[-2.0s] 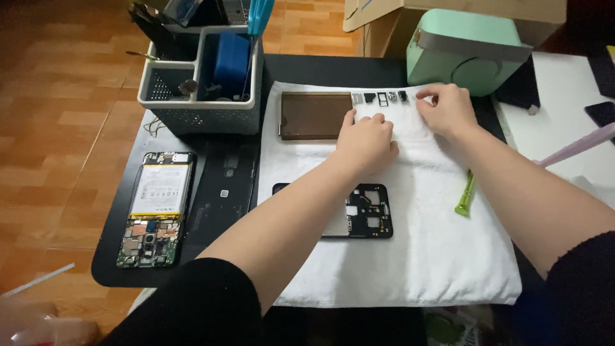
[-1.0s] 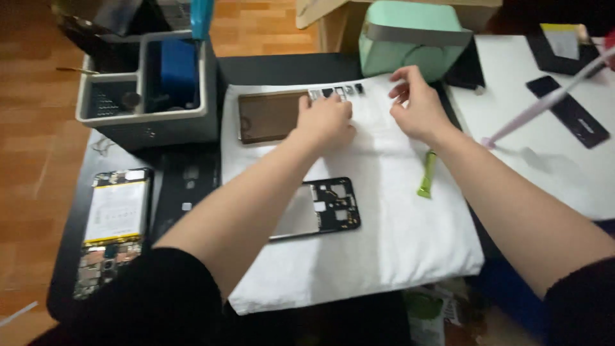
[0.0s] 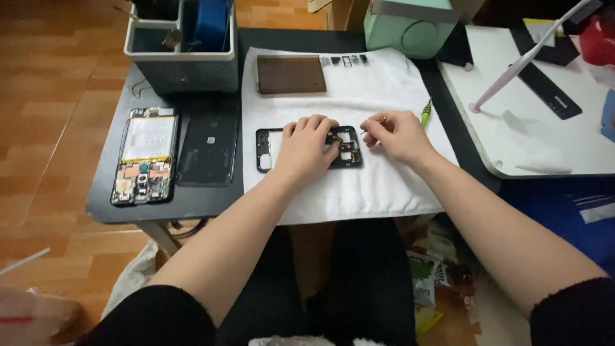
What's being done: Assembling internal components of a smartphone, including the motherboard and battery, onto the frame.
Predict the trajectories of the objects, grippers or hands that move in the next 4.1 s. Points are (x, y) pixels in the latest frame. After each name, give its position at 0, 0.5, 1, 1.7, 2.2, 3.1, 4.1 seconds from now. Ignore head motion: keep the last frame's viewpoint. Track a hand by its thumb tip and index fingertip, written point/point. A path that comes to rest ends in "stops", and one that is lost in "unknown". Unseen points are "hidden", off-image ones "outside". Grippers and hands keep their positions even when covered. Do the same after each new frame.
right hand: (364, 123)/(361, 129) (356, 126)/(358, 133) (356, 120)/(359, 131) (357, 121)/(359, 132) (357, 123)/(373, 143) (357, 133)/(372, 144) (352, 128)/(373, 142)

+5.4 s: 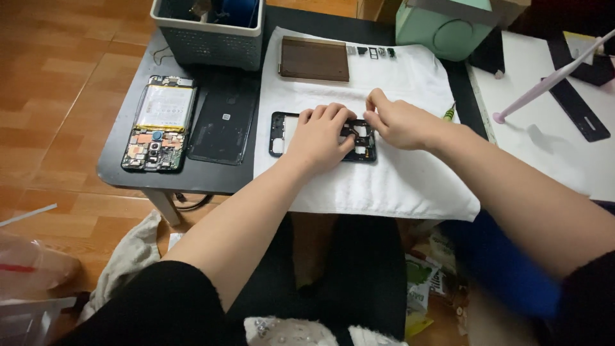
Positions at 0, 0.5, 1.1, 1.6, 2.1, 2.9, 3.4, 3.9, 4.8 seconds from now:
right hand: (371, 118)/(374, 115) (376, 121)/(376, 114) (374, 136)/(374, 135) (370, 132)/(375, 134) (366, 101)/(374, 100) (356, 76)/(357, 78) (383, 149)/(386, 150) (377, 135)/(378, 143) (372, 139)/(372, 139)

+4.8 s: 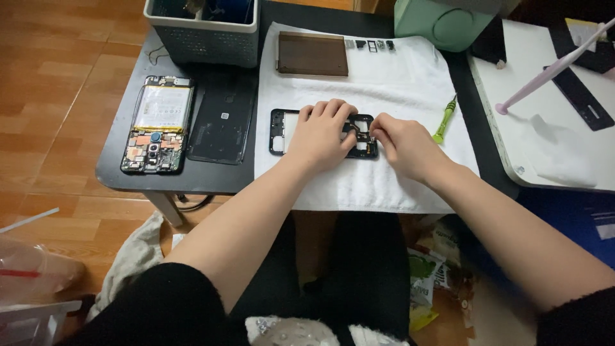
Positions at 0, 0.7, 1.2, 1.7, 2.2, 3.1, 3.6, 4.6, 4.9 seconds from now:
right hand: (374, 134)/(374, 134) (380, 135)/(376, 130) (378, 136)/(377, 128) (375, 138)/(374, 133) (374, 135)/(374, 134) (380, 128)/(388, 139) (381, 128)/(380, 131) (381, 119)/(381, 131) (382, 118)/(381, 130)

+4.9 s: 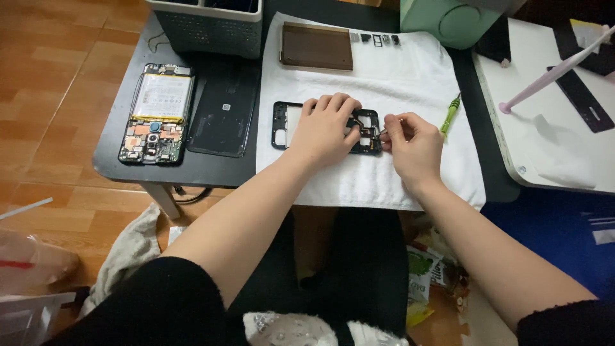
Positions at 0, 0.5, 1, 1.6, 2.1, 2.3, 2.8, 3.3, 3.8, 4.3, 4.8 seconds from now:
right hand: (386, 114)/(384, 127) (374, 118)/(385, 134) (375, 124)/(389, 139) (385, 137)/(385, 137) (382, 133)/(378, 125) (379, 125)/(378, 126) (384, 136)/(378, 136) (381, 139)/(378, 137) (373, 136)/(382, 143) (378, 139)/(383, 136) (373, 136)/(376, 136)

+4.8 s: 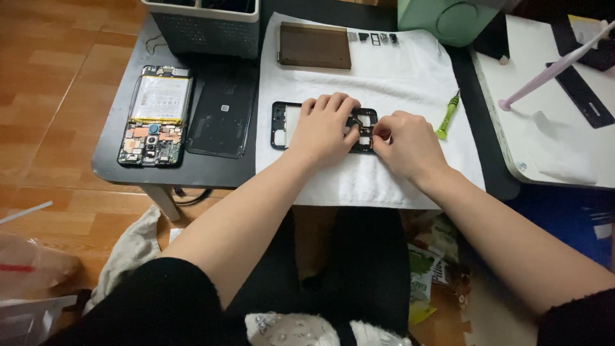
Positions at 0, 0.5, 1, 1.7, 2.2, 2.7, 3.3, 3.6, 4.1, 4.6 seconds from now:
right hand: (373, 135)/(376, 135) (380, 136)/(381, 142) (381, 133)/(385, 140) (381, 129)/(388, 142) (373, 126)/(382, 125) (362, 56)/(360, 61) (371, 63)/(363, 64) (404, 119)/(392, 123) (400, 122)/(382, 125) (373, 128)/(384, 138)

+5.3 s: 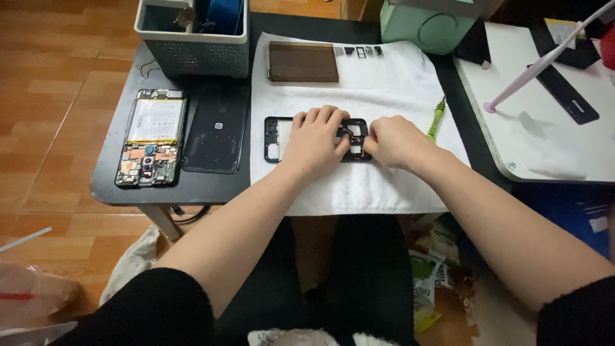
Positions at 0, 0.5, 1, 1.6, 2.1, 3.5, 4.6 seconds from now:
tiny dark phone component: hidden (349, 129) (345, 123) (344, 121) (339, 116) (391, 52) (395, 53)
left hand: (346, 138)/(346, 121) (348, 140)/(348, 117) (347, 136)/(343, 123) (346, 128)/(344, 114) (344, 126)/(341, 110) (335, 136)/(344, 115) (334, 133)/(342, 113)
right hand: (368, 140)/(378, 149) (362, 133)/(365, 133) (353, 129)/(356, 132) (345, 125)/(348, 129) (344, 120)/(346, 124) (396, 59)/(399, 60) (385, 128)/(392, 102)

